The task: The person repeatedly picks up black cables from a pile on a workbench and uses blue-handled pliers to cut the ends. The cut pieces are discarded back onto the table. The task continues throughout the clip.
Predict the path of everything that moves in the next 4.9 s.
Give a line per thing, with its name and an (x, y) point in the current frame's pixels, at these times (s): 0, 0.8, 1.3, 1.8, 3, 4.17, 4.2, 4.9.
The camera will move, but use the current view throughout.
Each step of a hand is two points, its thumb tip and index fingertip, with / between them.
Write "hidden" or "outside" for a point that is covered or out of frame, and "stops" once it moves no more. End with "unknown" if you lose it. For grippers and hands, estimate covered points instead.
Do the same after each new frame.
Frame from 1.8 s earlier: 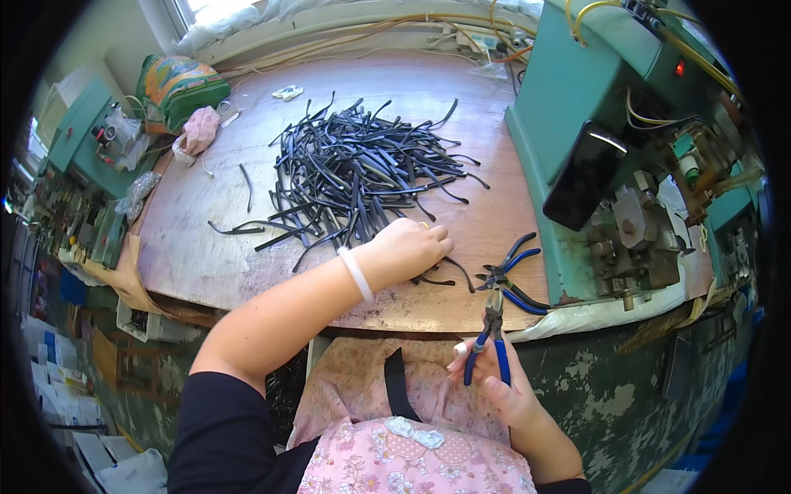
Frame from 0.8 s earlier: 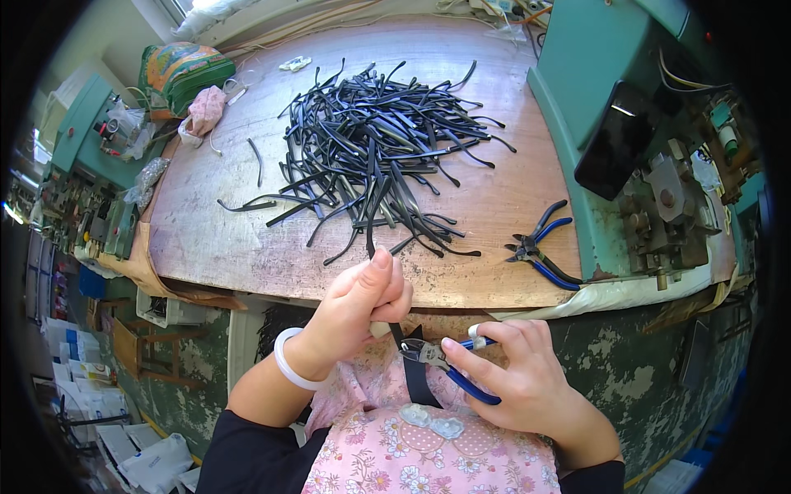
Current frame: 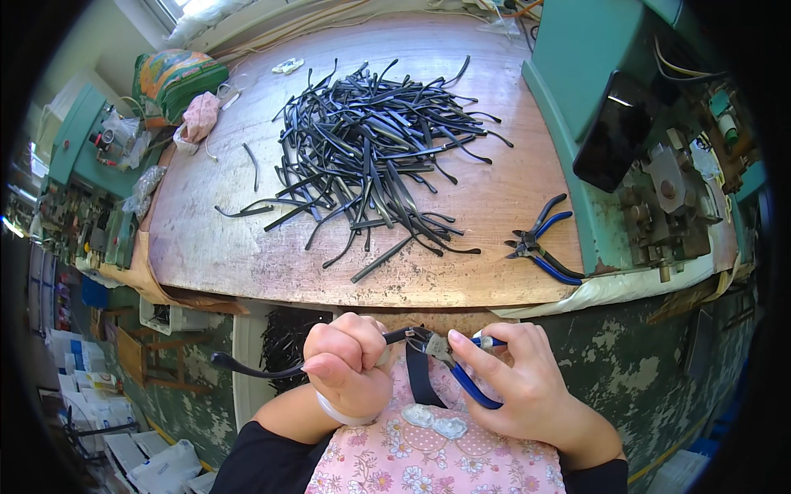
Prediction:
blue-handled cutting pliers: (452, 357) (464, 358) (473, 348) (452, 345) (469, 348) (462, 350) (462, 351) (462, 356)
bunch of black eyeglass temple arms: (319, 362) (391, 221) (396, 222) (393, 267) (398, 241) (332, 332) (332, 336) (391, 256)
left hand: (304, 368)/(356, 360) (395, 224)/(403, 210) (410, 223)/(418, 212) (378, 223)/(394, 286) (433, 243)/(421, 236) (299, 341)/(363, 329) (300, 360)/(365, 337) (390, 263)/(395, 243)
right hand: (466, 390)/(447, 344) (476, 391)/(462, 342) (483, 386)/(473, 332) (474, 375)/(453, 332) (467, 402)/(467, 326) (471, 384)/(459, 335) (470, 383)/(459, 335) (473, 392)/(462, 340)

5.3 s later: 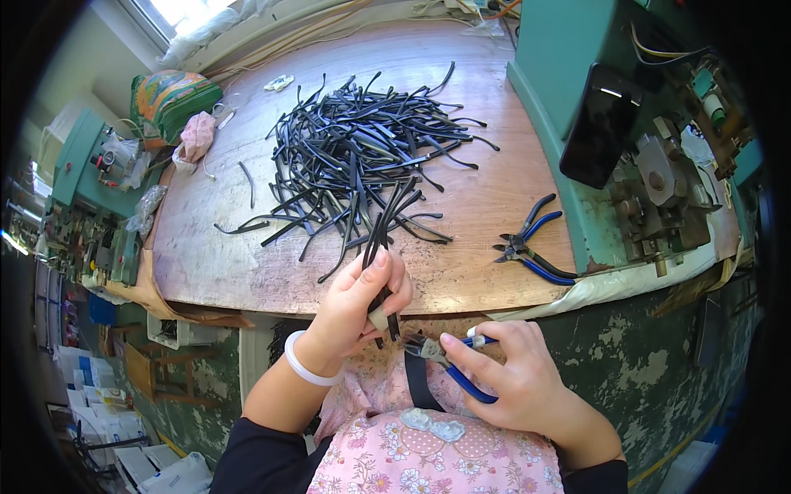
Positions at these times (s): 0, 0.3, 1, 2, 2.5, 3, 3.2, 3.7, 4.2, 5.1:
blue-handled cutting pliers: (445, 356) (441, 358) (445, 361) (467, 336) (442, 356) (456, 354) (452, 354) (463, 356) (467, 347) (454, 354)
bunch of black eyeglass temple arms: (376, 257) (369, 259) (310, 355) (369, 239) (372, 269) (325, 318) (317, 366) (379, 246) (363, 221) (311, 353)
left hand: (379, 248)/(395, 286) (370, 252)/(391, 289) (309, 371)/(341, 338) (395, 242)/(392, 220) (383, 259)/(384, 304) (328, 310)/(357, 324) (328, 369)/(361, 346) (382, 248)/(396, 233) (367, 202)/(391, 223) (288, 377)/(350, 348)
right hand: (463, 387)/(443, 344) (459, 389)/(439, 347) (458, 393)/(441, 349) (461, 387)/(465, 310) (460, 388)/(440, 346) (472, 385)/(452, 344) (467, 388)/(445, 341) (473, 387)/(459, 342) (477, 378)/(465, 330) (469, 389)/(450, 340)

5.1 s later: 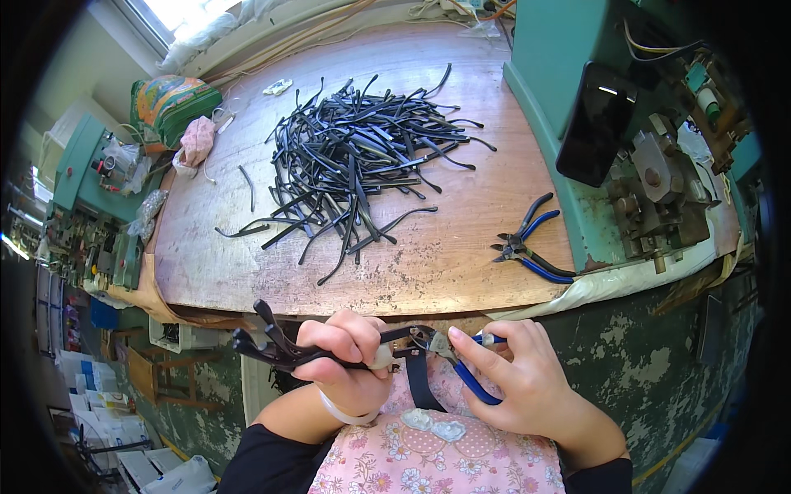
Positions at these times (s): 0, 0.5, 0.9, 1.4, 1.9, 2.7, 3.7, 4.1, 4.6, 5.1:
bunch of black eyeglass temple arms: (311, 353) (328, 229) (362, 197) (368, 270) (313, 364) (370, 221) (367, 277) (331, 315) (324, 335) (386, 236)
left hand: (288, 376)/(350, 348) (350, 218)/(349, 235) (381, 198)/(372, 189) (352, 224)/(381, 280) (281, 400)/(339, 353) (367, 224)/(377, 205) (357, 251)/(374, 305) (309, 313)/(357, 339) (294, 343)/(360, 351) (379, 234)/(381, 232)

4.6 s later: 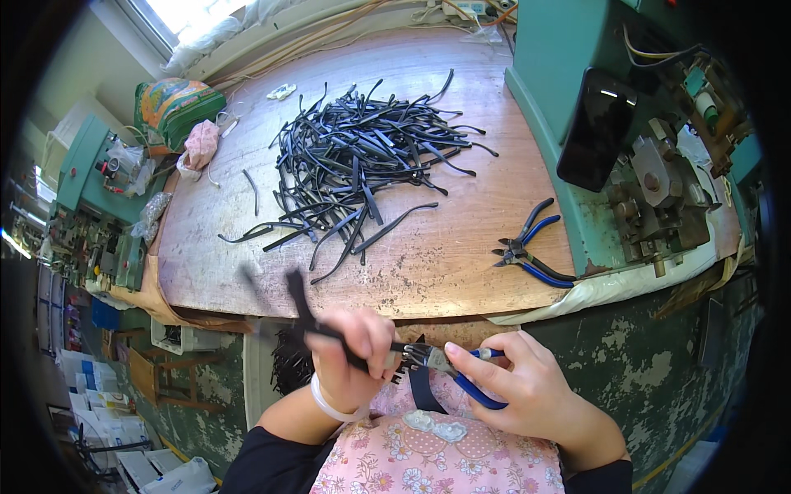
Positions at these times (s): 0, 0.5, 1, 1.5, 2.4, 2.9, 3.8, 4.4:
blue-handled cutting pliers: (452, 366) (451, 369) (466, 352) (444, 360) (459, 368) (457, 351) stops
bunch of black eyeglass temple arms: (328, 337) (389, 240) (399, 244) (372, 272) (321, 313) (269, 239) (314, 208) (337, 269)
left hand: (298, 345)/(363, 353) (382, 239)/(384, 237) (414, 246)/(408, 237) (357, 247)/(385, 294) (277, 320)/(340, 319) (286, 224)/(290, 222) (325, 209)/(313, 206) (330, 251)/(355, 285)
right hand: (468, 399)/(447, 354) (461, 399)/(448, 356) (468, 389)/(461, 333) (463, 387)/(440, 348) (465, 400)/(450, 353) (464, 384)/(451, 335) (458, 391)/(448, 338) (448, 396)/(445, 322)

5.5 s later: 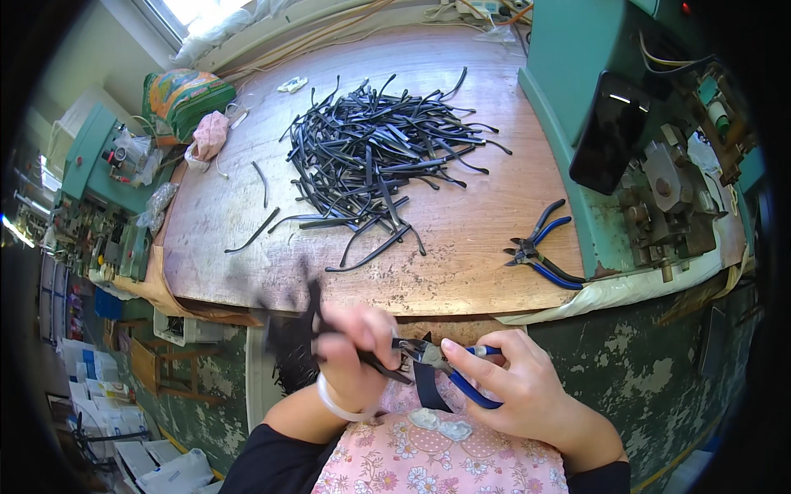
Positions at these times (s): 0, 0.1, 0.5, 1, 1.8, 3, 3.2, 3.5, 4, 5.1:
blue-handled cutting pliers: (447, 363) (455, 357) (452, 368) (463, 350) (456, 360) (451, 365) (458, 362) (516, 305) (460, 345) (458, 361)
bunch of black eyeglass temple arms: (324, 336) (337, 307) (372, 194) (370, 261) (335, 333) (376, 242) (388, 256) (370, 240) (365, 269) (344, 332)
left hand: (314, 350)/(367, 341) (321, 292)/(360, 312) (393, 190)/(368, 189) (387, 248)/(404, 244) (330, 330)/(366, 330) (384, 253)/(372, 239) (387, 263)/(384, 247) (389, 255)/(379, 246) (368, 240)/(383, 281) (293, 325)/(357, 343)
right hand: (463, 395)/(442, 348) (466, 391)/(449, 344) (465, 401)/(449, 353) (473, 381)/(461, 333) (469, 396)/(450, 349) (463, 395)/(449, 350) (465, 395)/(455, 345) (487, 378)/(506, 290) (470, 381)/(460, 328) (475, 397)/(455, 350)

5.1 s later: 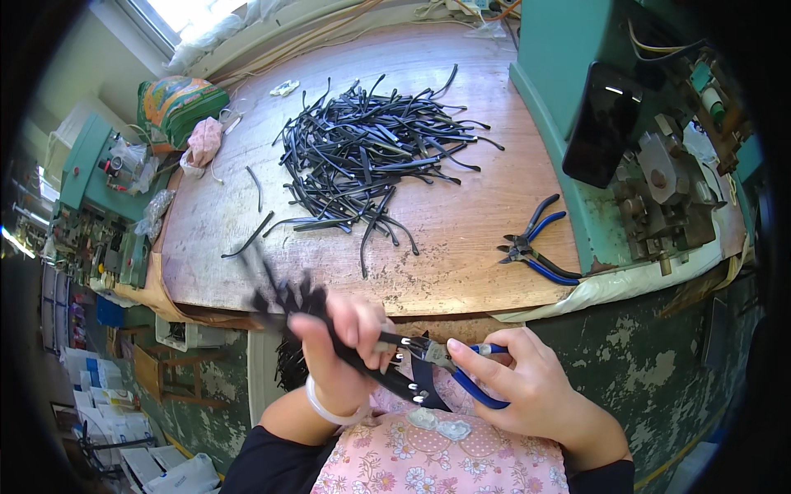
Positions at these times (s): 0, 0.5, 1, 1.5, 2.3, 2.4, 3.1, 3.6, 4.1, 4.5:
bunch of black eyeglass temple arms: (334, 333) (374, 188) (344, 229) (366, 292) (316, 375) (327, 349) (402, 242) (352, 273) (355, 294) (311, 379)
left hand: (283, 328)/(348, 344) (387, 197)/(370, 192) (376, 219)/(383, 215) (361, 251)/(382, 298) (323, 405)/(364, 358) (314, 362)/(367, 344) (396, 239)/(409, 225) (351, 235)/(363, 275) (357, 247)/(363, 294) (302, 403)/(339, 378)

